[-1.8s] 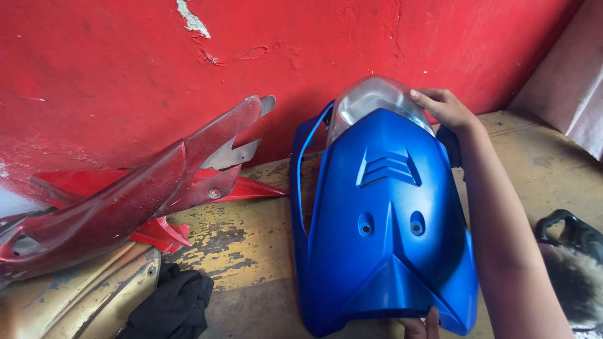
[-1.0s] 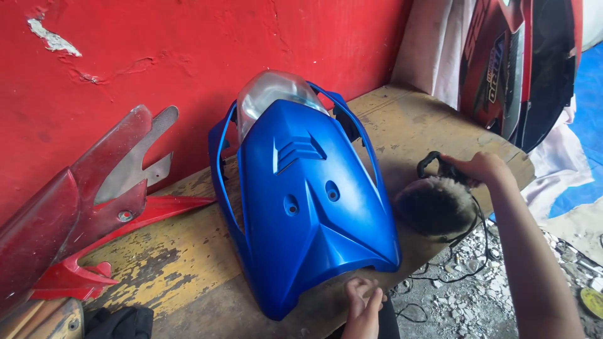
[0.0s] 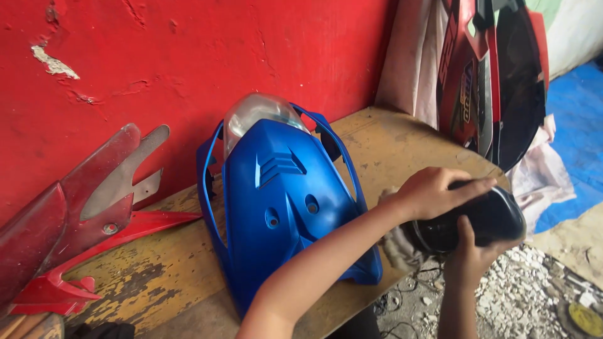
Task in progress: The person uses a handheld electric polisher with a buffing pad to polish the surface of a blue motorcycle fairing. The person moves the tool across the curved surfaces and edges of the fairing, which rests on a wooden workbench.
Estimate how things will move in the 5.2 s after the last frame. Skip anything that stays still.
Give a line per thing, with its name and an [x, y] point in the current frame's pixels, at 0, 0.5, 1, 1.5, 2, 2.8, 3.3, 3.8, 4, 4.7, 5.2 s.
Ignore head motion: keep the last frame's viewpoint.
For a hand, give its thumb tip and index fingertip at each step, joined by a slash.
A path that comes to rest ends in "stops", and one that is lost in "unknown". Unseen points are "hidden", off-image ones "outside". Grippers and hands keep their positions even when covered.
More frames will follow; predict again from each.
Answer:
black electric polisher with buffing pad: [452, 224] [428, 255] [423, 249] [429, 267] [425, 254] [412, 259] [393, 256] [382, 258] [366, 244] [348, 246] [325, 232]
left hand: [483, 184]/[469, 187] [455, 230]/[448, 227] [454, 225]/[442, 232] [462, 246]/[450, 252] [452, 231]/[445, 238] [435, 231]/[425, 239] [410, 225]/[403, 235] [390, 226]/[386, 236] [373, 216]/[379, 222] [353, 214]/[361, 223] [310, 214]/[308, 221]
right hand: [456, 219]/[504, 214] [430, 244]/[485, 264] [427, 243]/[479, 258] [432, 256]/[488, 281] [427, 241]/[486, 264] [409, 240]/[469, 265] [389, 237]/[457, 264] [379, 240]/[443, 265] [370, 225]/[432, 249] [349, 227]/[411, 244] [323, 224]/[373, 220]

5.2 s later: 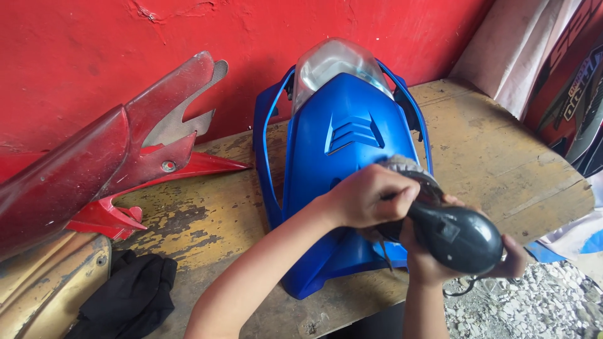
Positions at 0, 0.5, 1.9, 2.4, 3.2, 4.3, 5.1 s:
black electric polisher with buffing pad: [435, 222] [411, 217] [375, 217] [384, 220] [368, 248] [295, 238] [287, 253]
left hand: [418, 198]/[405, 204] [376, 200]/[370, 208] [387, 233]/[383, 195] [395, 236]/[392, 200] [382, 259]/[370, 229] [325, 243]/[307, 219] [315, 252]/[277, 228]
right hand: [414, 209]/[488, 219] [379, 231]/[457, 211] [351, 237]/[430, 226] [362, 236]/[439, 228] [352, 261]/[402, 245] [289, 267]/[326, 246] [289, 286]/[297, 253]

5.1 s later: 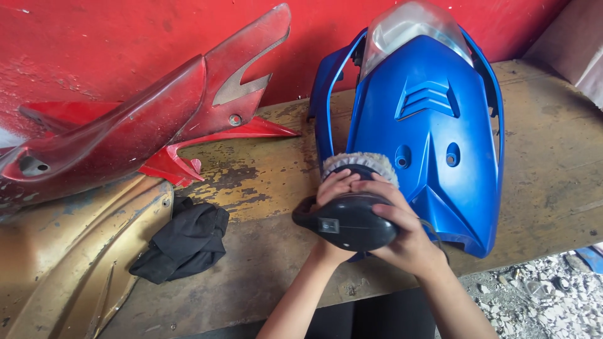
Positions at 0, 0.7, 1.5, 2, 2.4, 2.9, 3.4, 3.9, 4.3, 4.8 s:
black electric polisher with buffing pad: [353, 207] [349, 234] [364, 273] [396, 268] [426, 269] [487, 256] [530, 260] [546, 264] [557, 276] [555, 267]
left hand: [378, 212]/[346, 182] [361, 233]/[343, 218] [366, 274]/[354, 256] [392, 270]/[384, 249] [439, 270]/[428, 245] [490, 273]/[507, 238] [528, 282]/[554, 237] [545, 297]/[574, 267] [561, 294]/[584, 276] [554, 288]/[588, 266]
right hand: [349, 240]/[370, 205] [353, 270]/[358, 249] [372, 303]/[367, 266] [415, 303]/[403, 262] [445, 287]/[452, 264] [455, 274]/[562, 280] [508, 264]/outside [553, 277]/outside [558, 286]/outside [558, 287]/outside

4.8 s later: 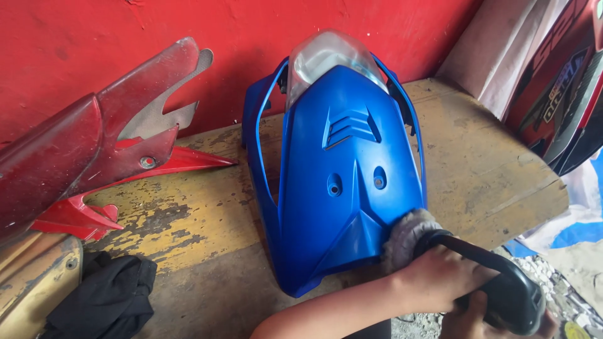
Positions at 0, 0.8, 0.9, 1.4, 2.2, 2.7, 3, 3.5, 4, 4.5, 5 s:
black electric polisher with buffing pad: [471, 273] [458, 226] [449, 222] [431, 213] [414, 218] [382, 216] [344, 195] [315, 180] [287, 172] [269, 165] [248, 181]
left hand: [472, 293]/[495, 271] [452, 255]/[482, 219] [444, 254]/[472, 213] [433, 238]/[450, 202] [415, 239]/[426, 201] [388, 243]/[391, 195] [358, 212]/[349, 170] [334, 198]/[323, 161] [313, 190]/[297, 154] [299, 181]/[278, 145] [272, 180]/[256, 160]
right hand: [476, 290]/[539, 300] [456, 241]/[531, 265] [447, 242]/[524, 260] [426, 227]/[511, 246] [396, 234]/[460, 213] [367, 235]/[429, 199] [322, 217]/[402, 207] [304, 199]/[366, 188] [277, 200]/[325, 173] [253, 197]/[295, 156] [240, 214]/[247, 172]

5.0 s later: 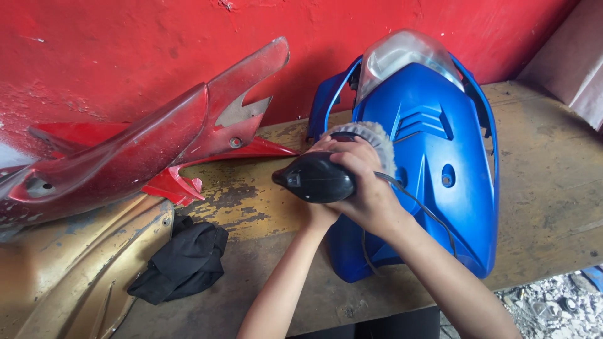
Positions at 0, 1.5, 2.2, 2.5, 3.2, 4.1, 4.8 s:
black electric polisher with buffing pad: [332, 168] [303, 210] [332, 215] [349, 172] [422, 181] [499, 130] [546, 175]
left hand: [349, 170]/[336, 150] [311, 217]/[305, 196] [355, 216]/[328, 188] [372, 184]/[349, 152] [440, 189]/[427, 155] [504, 153]/[523, 110] [547, 198]/[576, 161]
right hand: [323, 196]/[340, 156] [296, 243]/[286, 205] [329, 248]/[327, 210] [343, 205]/[363, 160] [405, 207]/[474, 179] [475, 148]/[578, 140] [522, 184]/outside

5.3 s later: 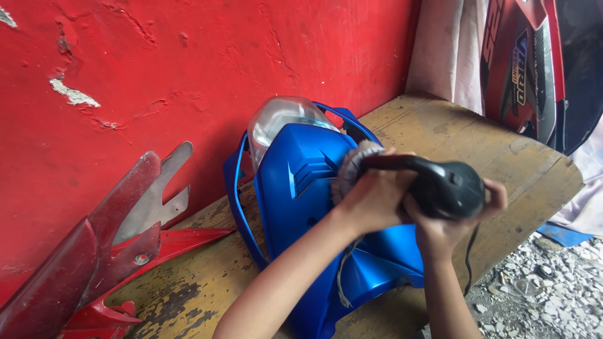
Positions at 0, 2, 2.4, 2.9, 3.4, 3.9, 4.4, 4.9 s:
black electric polisher with buffing pad: [419, 185] hidden [404, 260] [390, 243] [375, 255] [367, 273] [370, 258] [370, 234]
left hand: [421, 212]/[425, 169] [277, 182]/[273, 175] [357, 277]/[358, 220] [394, 293]/[372, 252] [399, 279]/[381, 235] [390, 281]/[374, 249] [390, 271]/[379, 240] [386, 251]/[377, 216]

